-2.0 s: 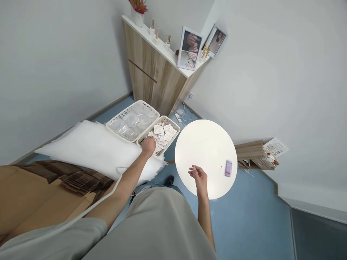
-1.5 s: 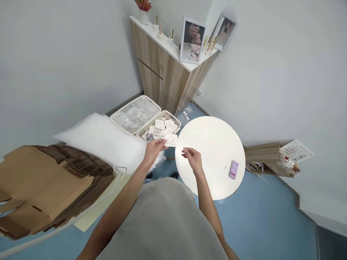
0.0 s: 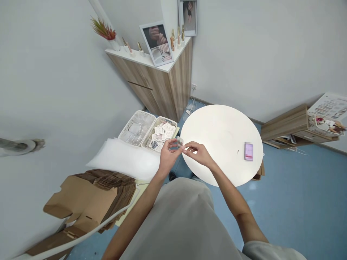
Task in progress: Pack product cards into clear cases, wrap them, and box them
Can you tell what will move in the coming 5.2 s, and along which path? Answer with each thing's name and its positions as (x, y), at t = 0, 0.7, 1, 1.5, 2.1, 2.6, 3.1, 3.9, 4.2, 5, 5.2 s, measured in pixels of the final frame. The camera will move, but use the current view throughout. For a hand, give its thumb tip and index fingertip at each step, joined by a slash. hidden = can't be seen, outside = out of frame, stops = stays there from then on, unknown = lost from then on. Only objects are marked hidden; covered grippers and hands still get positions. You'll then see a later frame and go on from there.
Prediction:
press-on nail product card: (177, 144) (186, 145) (186, 146) (185, 153) (184, 150) (183, 149) (185, 152) (187, 149) (191, 150) (202, 150) (198, 154)
left hand: (184, 146)/(177, 140) (181, 145)/(179, 142) (181, 148)/(181, 142) (183, 151)/(186, 145) (181, 150)/(181, 146) (181, 150)/(178, 144) (182, 154)/(182, 153) (184, 152)/(183, 146) (188, 152)/(185, 146) (198, 154)/(195, 148) (194, 157)/(193, 154)
right hand: (183, 150)/(182, 149) (191, 148)/(192, 151) (192, 148)/(192, 150) (187, 153)/(187, 156) (187, 155)/(189, 157) (190, 151)/(192, 152) (192, 149)/(191, 148) (193, 148)/(195, 147) (195, 151)/(197, 149) (205, 151)/(205, 150) (201, 153)/(201, 153)

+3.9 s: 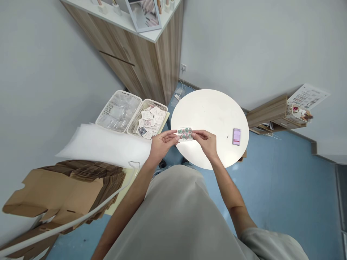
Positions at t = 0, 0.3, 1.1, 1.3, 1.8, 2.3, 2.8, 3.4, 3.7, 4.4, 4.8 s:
press-on nail product card: (185, 134) (188, 135) (197, 136) (192, 140) (186, 141) (179, 140) (170, 139) (170, 139) hidden hidden hidden
clear hinged plastic case: hidden hidden hidden hidden hidden hidden hidden hidden (115, 120) (173, 133) (193, 141)
left hand: (181, 137)/(178, 132) (184, 137)/(181, 132) (193, 139)/(189, 134) (187, 143)/(186, 140) (172, 142)/(172, 137) (135, 132)/(136, 129) (116, 123)/(110, 116) (117, 122)/(108, 118) (123, 122)/(110, 113) (177, 141)/(176, 126) (197, 150)/(196, 136)
right hand: (191, 133)/(191, 133) (192, 136)/(193, 134) (200, 137)/(199, 136) (194, 139)/(194, 139) (189, 141)/(191, 140) (156, 130)/(159, 129) (136, 128)/(139, 127) (142, 132)/(146, 131) (144, 132)/(147, 132) (172, 141)/(174, 124) (193, 149)/(194, 135)

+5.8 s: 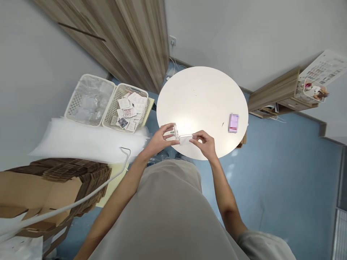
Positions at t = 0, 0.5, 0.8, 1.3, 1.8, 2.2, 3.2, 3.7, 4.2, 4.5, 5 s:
press-on nail product card: hidden hidden hidden (173, 132) (174, 134) (178, 131) (170, 132) (169, 129) (168, 131) (168, 131) (166, 127)
clear hinged plastic case: (180, 135) (173, 131) (169, 132) (152, 135) (148, 139) (158, 134) (172, 124) (171, 124) (171, 125) (171, 125) (167, 127)
left hand: (180, 141)/(177, 124) (171, 128)/(174, 130) (168, 132)/(167, 132) (151, 136)/(150, 135) (146, 140)/(145, 138) (156, 134)/(155, 132) (167, 124)/(169, 122) (166, 125)/(169, 120) (163, 125)/(167, 121) (164, 126)/(167, 121) (162, 120)/(166, 119)
right hand: (189, 139)/(192, 136) (178, 141)/(173, 141) (171, 145)/(166, 146) (176, 133)/(176, 128) (177, 137)/(176, 132) (184, 128)/(183, 130) (175, 128)/(175, 129) (173, 128)/(173, 127) (181, 112)/(181, 116) (181, 110)/(181, 113) (173, 128)/(173, 126)

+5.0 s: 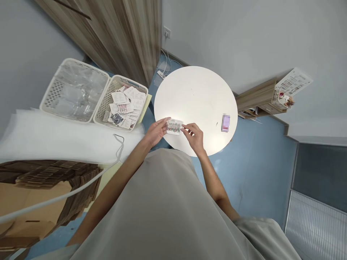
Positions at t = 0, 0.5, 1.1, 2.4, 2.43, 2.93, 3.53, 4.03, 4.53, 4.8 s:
clear hinged plastic case: (174, 126) (175, 127) (175, 128) (168, 132) stops
white foam wrapping sheet: hidden hidden hidden (72, 137) (72, 137) (72, 137) (73, 138) (72, 137) (80, 143) (91, 144)
left hand: (168, 119)/(171, 119) (171, 123)/(171, 118) (175, 130)/(170, 127) (149, 137)/(151, 135) (147, 138)/(149, 136) (118, 151)/(115, 145) (119, 153)/(123, 150) (116, 151)/(120, 149) (104, 159)/(109, 157) (125, 159)/(130, 157)
right hand: (182, 128)/(180, 126) (180, 132)/(180, 134) (179, 133)/(179, 138) (164, 135)/(165, 139) (163, 135)/(163, 139) (135, 137)/(137, 140) (121, 140)/(124, 142) (121, 139)/(123, 141) (117, 141)/(129, 142) (126, 138)/(134, 142)

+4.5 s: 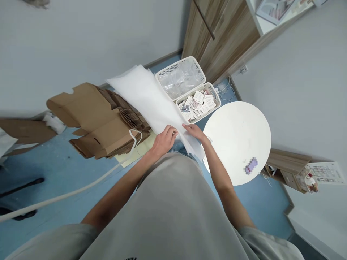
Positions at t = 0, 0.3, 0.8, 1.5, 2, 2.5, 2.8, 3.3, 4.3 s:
clear hinged plastic case: (208, 140) (208, 140) (208, 140) (208, 140) (208, 140) (207, 142) (218, 146) (218, 152) (214, 150)
white foam wrapping sheet: (155, 108) (164, 115) (211, 144) (219, 145) (219, 140) (221, 143) (221, 143) (222, 143) (219, 137)
left hand: (176, 133)/(177, 133) (191, 144)/(191, 144) (212, 151)/(211, 152) (212, 149)/(212, 149) (211, 146)/(211, 145) (203, 144)/(208, 139) (214, 150)/(219, 144) (214, 154)/(220, 151) (211, 148)/(210, 149)
right hand: (182, 125)/(187, 130) (193, 128)/(194, 134) (233, 146)/(228, 148) (230, 157)/(226, 160) (219, 161)/(220, 165) (225, 160)/(224, 162) (222, 164)/(221, 166) (222, 166)/(220, 166) (210, 154)/(210, 155)

